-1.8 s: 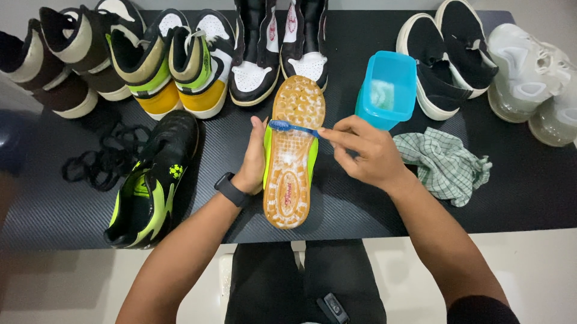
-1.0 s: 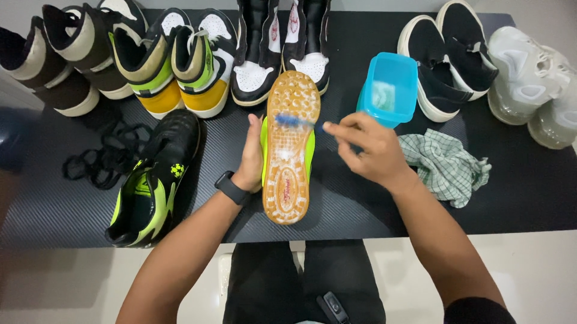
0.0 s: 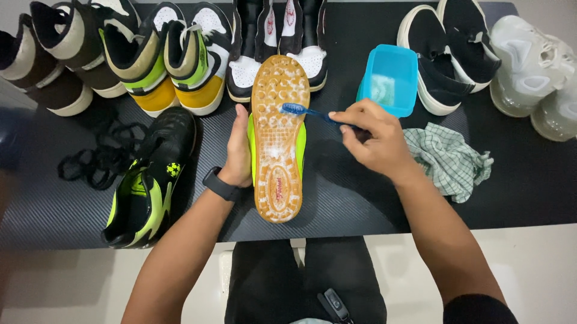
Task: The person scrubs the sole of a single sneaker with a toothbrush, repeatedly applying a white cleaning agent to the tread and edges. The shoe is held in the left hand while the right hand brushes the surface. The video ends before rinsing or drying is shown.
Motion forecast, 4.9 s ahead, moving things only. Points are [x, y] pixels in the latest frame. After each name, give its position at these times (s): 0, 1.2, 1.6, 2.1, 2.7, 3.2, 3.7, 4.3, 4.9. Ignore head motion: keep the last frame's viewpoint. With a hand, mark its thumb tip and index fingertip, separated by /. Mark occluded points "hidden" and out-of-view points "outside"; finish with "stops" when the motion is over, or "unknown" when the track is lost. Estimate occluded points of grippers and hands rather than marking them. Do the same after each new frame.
left hand: [239, 107]/[283, 103] [254, 117]/[298, 114] [248, 116]/[293, 114] [236, 112]/[285, 109] [231, 108]/[281, 101] [231, 113]/[279, 103] [237, 115]/[282, 105] stops
right hand: [345, 122]/[332, 115] [365, 103]/[352, 89] [357, 107]/[344, 94] [355, 110]/[343, 96] [347, 119]/[334, 108] [351, 117]/[337, 104] [354, 116]/[337, 104] [347, 123]/[333, 114] [351, 115]/[337, 105]

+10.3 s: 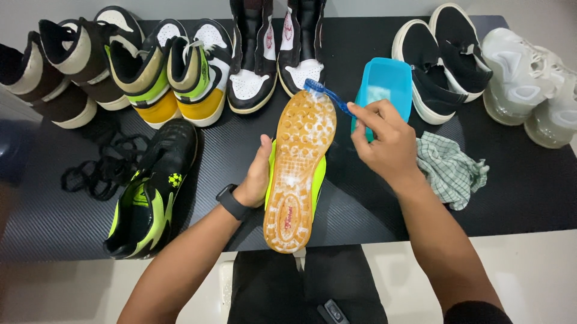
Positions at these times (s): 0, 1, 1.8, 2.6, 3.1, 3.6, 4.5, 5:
left hand: [264, 137]/[306, 135] [267, 133]/[310, 132] [264, 132]/[306, 131] [249, 128]/[296, 128] [249, 128]/[297, 125] [248, 125]/[294, 123] [238, 128]/[280, 118] [241, 131]/[280, 120]
right hand: [364, 120]/[348, 106] [352, 128]/[333, 117] [346, 133]/[328, 128] [336, 137]/[323, 134] [334, 141]/[315, 138] [336, 142]/[321, 139] [349, 129]/[335, 121] [351, 120]/[340, 106]

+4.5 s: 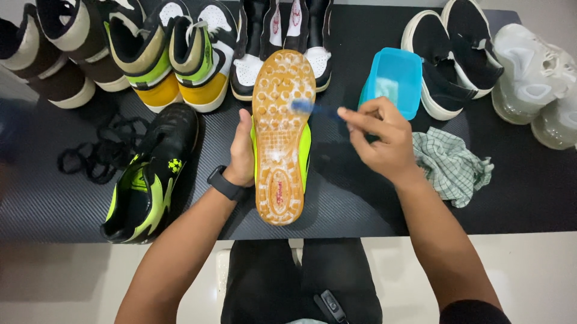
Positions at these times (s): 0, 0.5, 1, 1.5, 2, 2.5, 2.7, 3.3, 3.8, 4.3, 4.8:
left hand: [241, 113]/[285, 106] [244, 118]/[285, 107] [259, 125]/[300, 119] [273, 129]/[308, 123] [271, 126]/[308, 122] [271, 128]/[308, 127] [271, 124]/[311, 123] [269, 126]/[305, 118] [265, 125]/[307, 122] [252, 117]/[299, 112] [238, 112]/[288, 103]
right hand: [355, 119]/[342, 110] [358, 110]/[348, 94] [363, 110]/[352, 94] [362, 112]/[349, 99] [356, 117]/[340, 105] [354, 122]/[338, 114] [356, 120]/[339, 109] [355, 122]/[338, 114] [354, 124]/[339, 118] [347, 130]/[334, 126] [350, 125]/[333, 121]

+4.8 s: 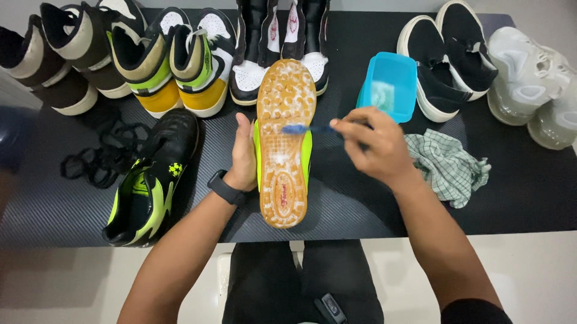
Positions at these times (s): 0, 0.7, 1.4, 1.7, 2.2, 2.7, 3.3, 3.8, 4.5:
left hand: [238, 117]/[286, 108] [240, 119]/[288, 109] [248, 124]/[289, 113] [249, 131]/[291, 119] [262, 137]/[303, 127] [256, 130]/[298, 120] [237, 124]/[291, 120] [235, 122]/[289, 116] [237, 118]/[286, 111]
right hand: [347, 128]/[330, 124] [362, 115]/[348, 107] [368, 110]/[357, 98] [375, 105]/[364, 94] [369, 105]/[360, 95] [369, 108]/[358, 97] [368, 110]/[357, 97] [367, 113]/[353, 103] [347, 125]/[338, 122]

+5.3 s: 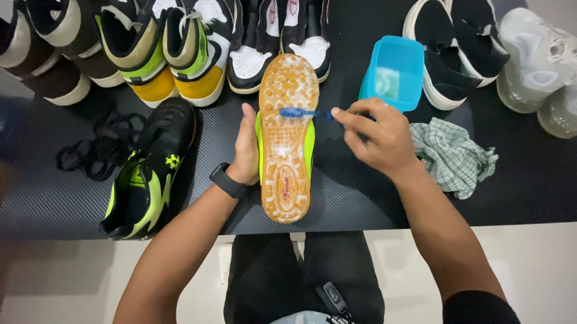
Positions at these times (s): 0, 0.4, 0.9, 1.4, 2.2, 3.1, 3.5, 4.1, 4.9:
left hand: [246, 110]/[294, 104] [246, 111]/[295, 106] [263, 118]/[304, 109] [271, 122]/[308, 113] [240, 97]/[286, 94] [238, 97]/[278, 91] stops
right hand: [349, 118]/[334, 114] [346, 120]/[331, 116] [346, 119]/[331, 112] [354, 112]/[340, 101] [336, 130]/[321, 124] [340, 130]/[325, 125] [335, 138]/[322, 137] [335, 136]/[324, 133] [335, 132]/[323, 128]

